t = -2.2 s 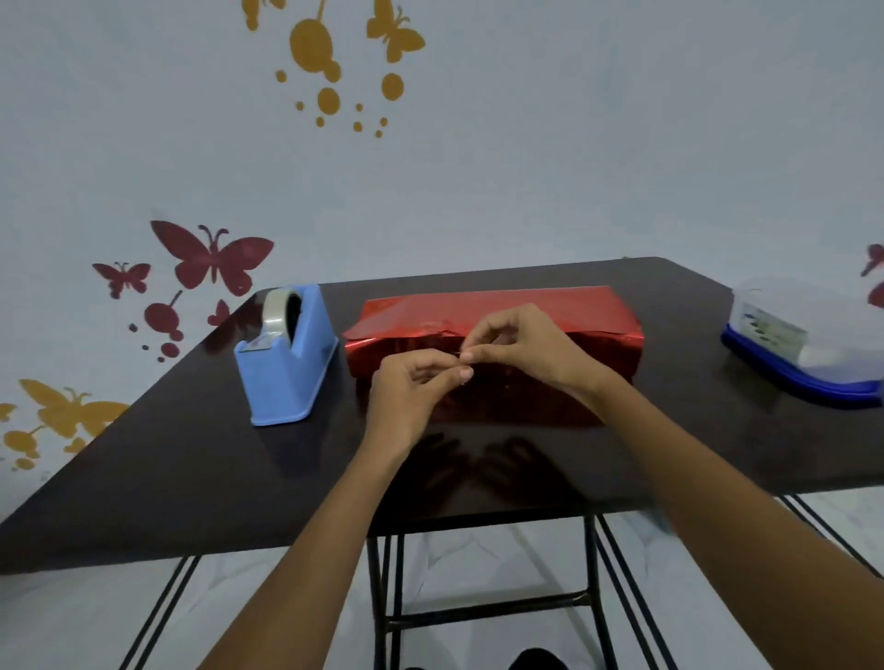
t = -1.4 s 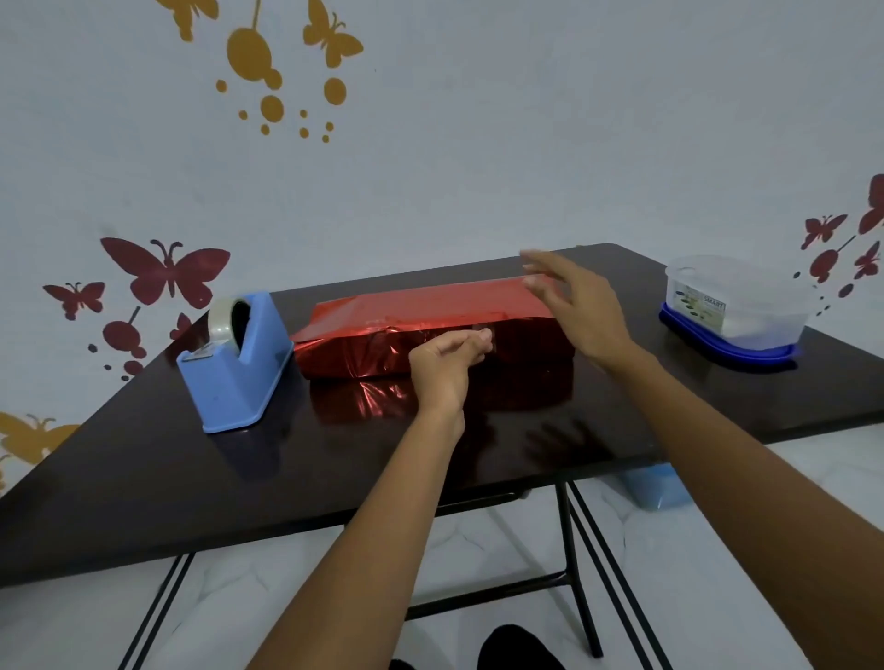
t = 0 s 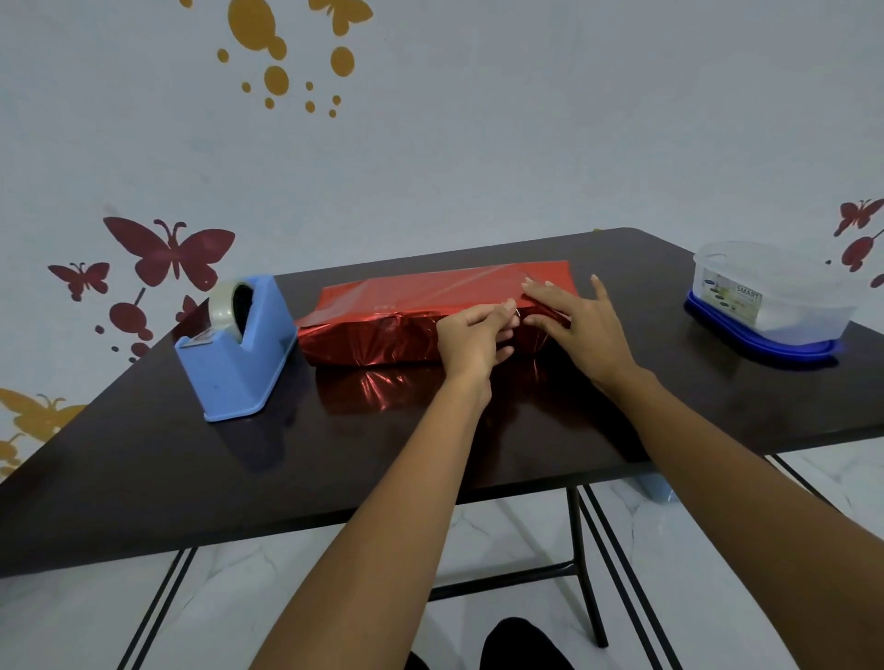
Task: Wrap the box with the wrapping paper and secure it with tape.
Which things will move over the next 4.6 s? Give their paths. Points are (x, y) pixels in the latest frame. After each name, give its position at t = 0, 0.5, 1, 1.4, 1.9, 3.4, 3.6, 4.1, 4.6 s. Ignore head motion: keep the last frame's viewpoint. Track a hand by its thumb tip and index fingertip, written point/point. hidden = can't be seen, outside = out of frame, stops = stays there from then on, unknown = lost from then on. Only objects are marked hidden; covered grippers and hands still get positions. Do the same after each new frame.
left hand: (513, 302)/(518, 309) (519, 300)/(525, 305) (519, 297)/(523, 313) (508, 296)/(520, 311) (521, 312)/(520, 318) (242, 259)/(239, 284) (209, 335)/(186, 369) (214, 335)/(204, 342) (209, 317)/(205, 324)
right hand: (527, 316)/(524, 279) (531, 315)/(525, 278) (527, 317)/(524, 281) (526, 319)/(524, 285) (527, 321)/(523, 285) (495, 304)/(508, 257) (325, 335)/(328, 312) (208, 360)/(233, 341) (214, 358)/(238, 334)

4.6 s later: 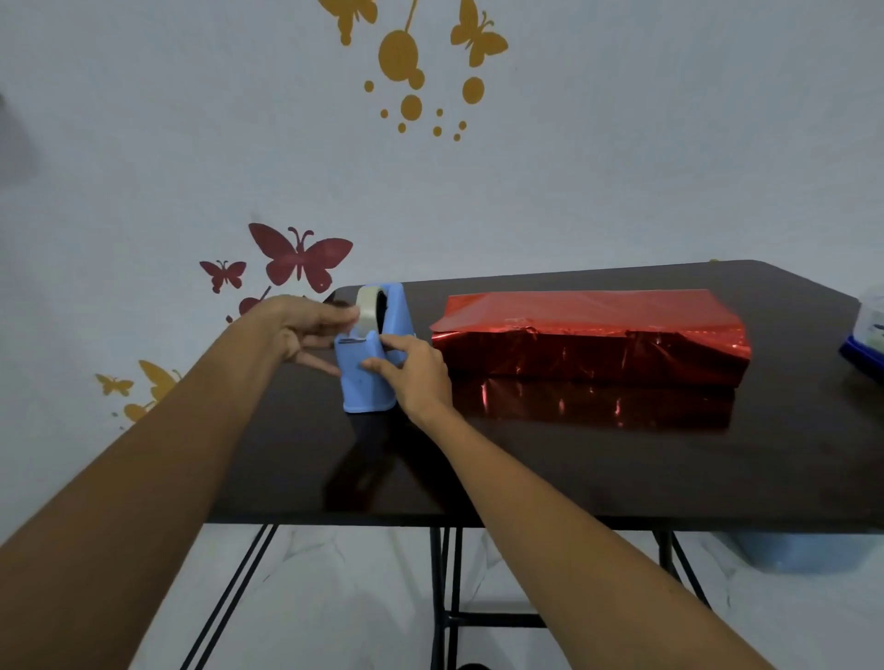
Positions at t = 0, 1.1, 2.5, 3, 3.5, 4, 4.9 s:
piece of clear tape: hidden (356, 385) (581, 337) (570, 338) (570, 332) (576, 335) hidden
left hand: (363, 317)/(357, 323) (356, 373)/(356, 378) (592, 342)/(555, 332) (579, 332)/(566, 337) (566, 325)/(574, 334) (573, 329)/(578, 336) (571, 358)/(561, 378)
right hand: (361, 355)/(377, 335) (362, 363)/(376, 336) (620, 327)/(612, 309) stops

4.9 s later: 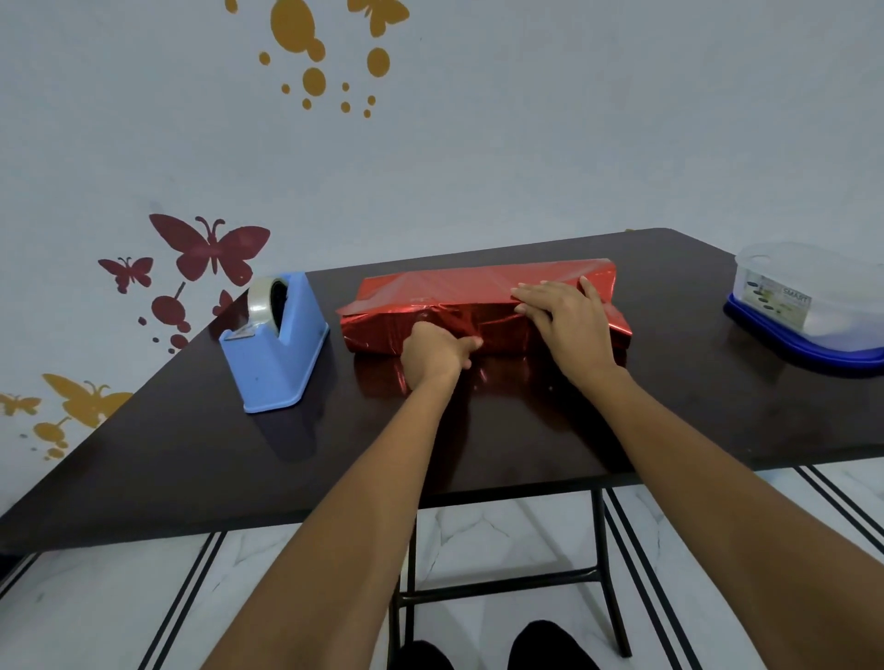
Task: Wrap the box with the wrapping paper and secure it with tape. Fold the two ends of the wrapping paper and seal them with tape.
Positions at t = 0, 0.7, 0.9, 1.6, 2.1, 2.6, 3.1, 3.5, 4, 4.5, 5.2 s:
box wrapped in red foil paper: (483, 307) (484, 306) (484, 303) (459, 344) (444, 207) (460, 256) (467, 253) (468, 263) (468, 268) (468, 280) (469, 279)
left hand: (479, 334)/(470, 355) (478, 292)/(465, 266) (468, 308)/(450, 290) (445, 286)/(443, 319) (427, 250)/(401, 211) (437, 297)/(415, 256) (385, 136)/(403, 116) (434, 159)/(453, 148) (445, 178)/(465, 169) (449, 178)/(471, 168) (441, 173)/(449, 155)
right hand: (521, 302)/(515, 283) (517, 297)/(512, 283) (516, 288)/(516, 256) (498, 281)/(513, 306) (474, 225)/(483, 158) (473, 272)/(500, 222) (473, 248)/(503, 191) (473, 249)/(504, 191) (557, 112)/(536, 135) (433, 181)/(443, 125) (445, 206)/(448, 151)

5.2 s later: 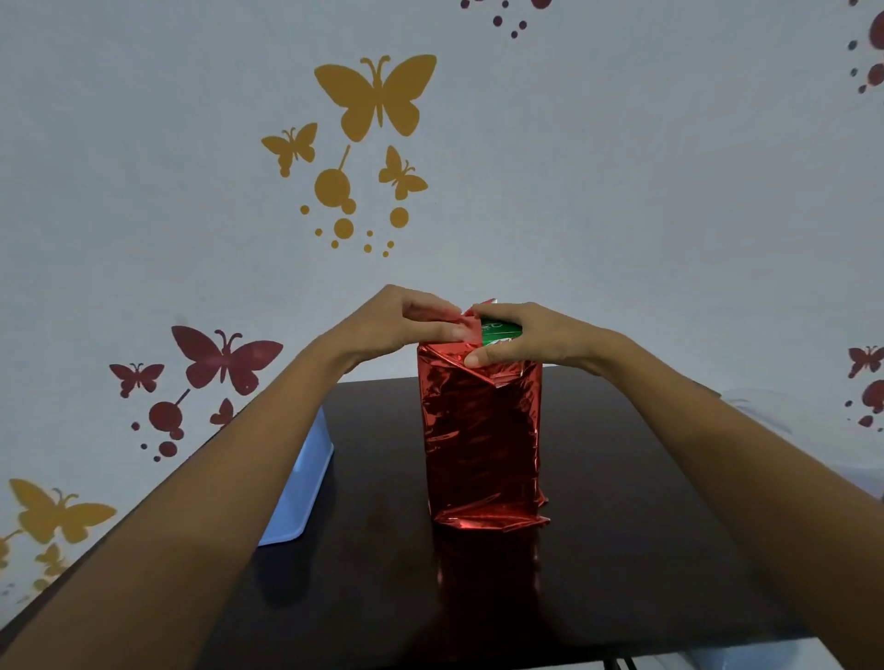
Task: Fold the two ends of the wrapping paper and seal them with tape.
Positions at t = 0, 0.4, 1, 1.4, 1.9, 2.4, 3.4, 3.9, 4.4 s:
blue tape dispenser: (304, 483) (304, 483) (304, 483) (301, 474) (304, 493) (307, 515) (300, 496) (310, 483) (310, 483)
piece of clear tape: hidden hidden hidden hidden hidden hidden hidden (284, 481) (288, 514)
left hand: (462, 332)/(467, 315) (472, 335)/(475, 324) (272, 449)/(254, 472) (275, 444)/(270, 453) (286, 412)/(288, 427) (310, 438)/(302, 438) (280, 437)/(289, 451) (291, 477)/(295, 493) (295, 505)/(297, 520)
right hand: (464, 360)/(464, 309) (461, 360)/(455, 317) (463, 359)/(465, 320) (463, 358)/(467, 317) (466, 357)/(457, 327) (463, 360)/(453, 335) (466, 356)/(452, 322) (469, 350)/(456, 317) (465, 360)/(456, 329)

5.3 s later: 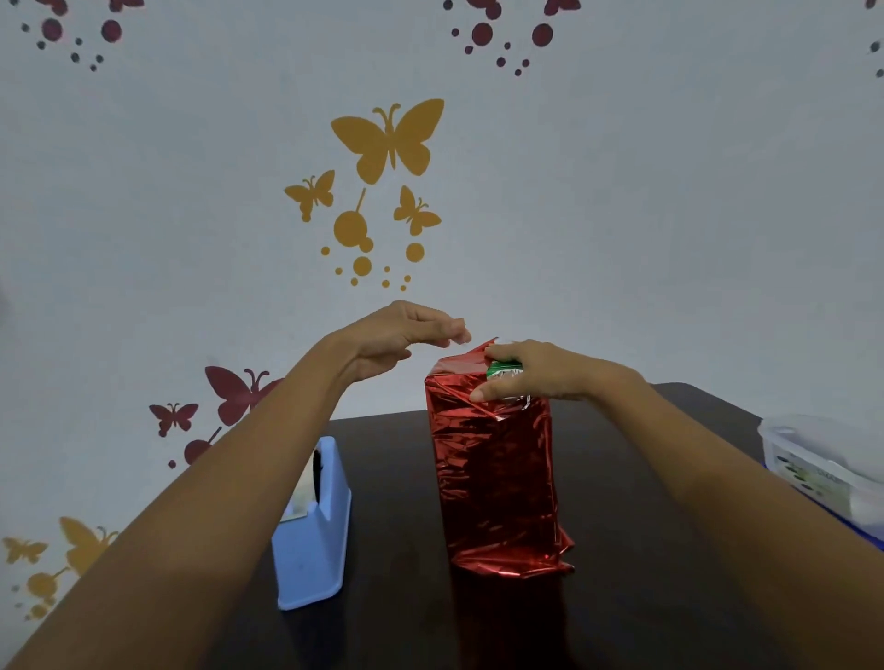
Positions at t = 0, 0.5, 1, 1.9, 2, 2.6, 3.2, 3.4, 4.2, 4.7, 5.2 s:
box wrapped in red foil paper: (495, 463) (496, 463) (494, 465) (493, 465) (494, 464) (495, 457) (496, 446) (498, 445) (493, 450) (496, 455) (499, 459)
piece of clear tape: (461, 336) (478, 355) (488, 359) hidden hidden hidden hidden hidden hidden hidden hidden
left hand: (466, 331)/(469, 346) (489, 350)/(487, 365) (490, 356)/(493, 367) (495, 365)/(491, 307) (503, 368)/(491, 315) (465, 415)/(451, 362) (476, 455)/(449, 361) (477, 453)/(447, 362) (472, 451)/(441, 363) (478, 449)/(448, 359) (479, 455)/(451, 362)
right hand: (467, 392)/(480, 365) (467, 391)/(470, 351) (467, 393)/(468, 359) (471, 394)/(497, 317) (473, 393)/(506, 307) (486, 321)/(465, 344) (526, 283)/(524, 281) (524, 256)/(542, 306) (510, 338)/(503, 340) (492, 353)/(489, 349) (482, 381)/(472, 356)

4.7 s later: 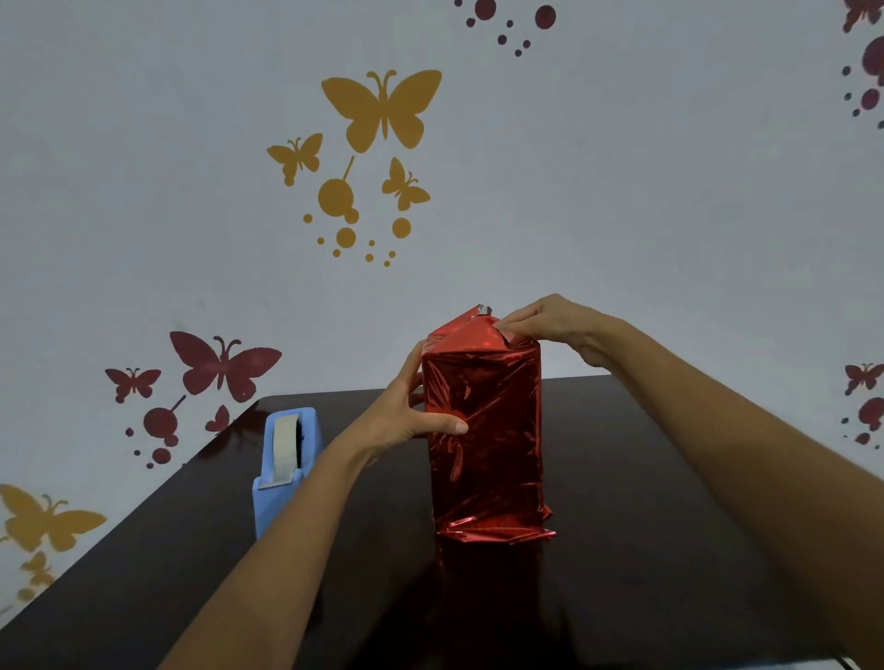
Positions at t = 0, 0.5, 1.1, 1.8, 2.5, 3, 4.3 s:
left hand: (467, 424)/(441, 335) (469, 430)/(443, 339) (465, 316)/(463, 295) (472, 331)/(472, 339) (484, 317)/(463, 334) (481, 333)/(474, 325) (479, 343)/(458, 334)
right hand: (487, 331)/(483, 327) (477, 357)/(465, 334) (473, 367)/(473, 299) (497, 333)/(499, 352) (473, 348)/(462, 321) (473, 354)/(472, 303) (471, 340)/(474, 311)

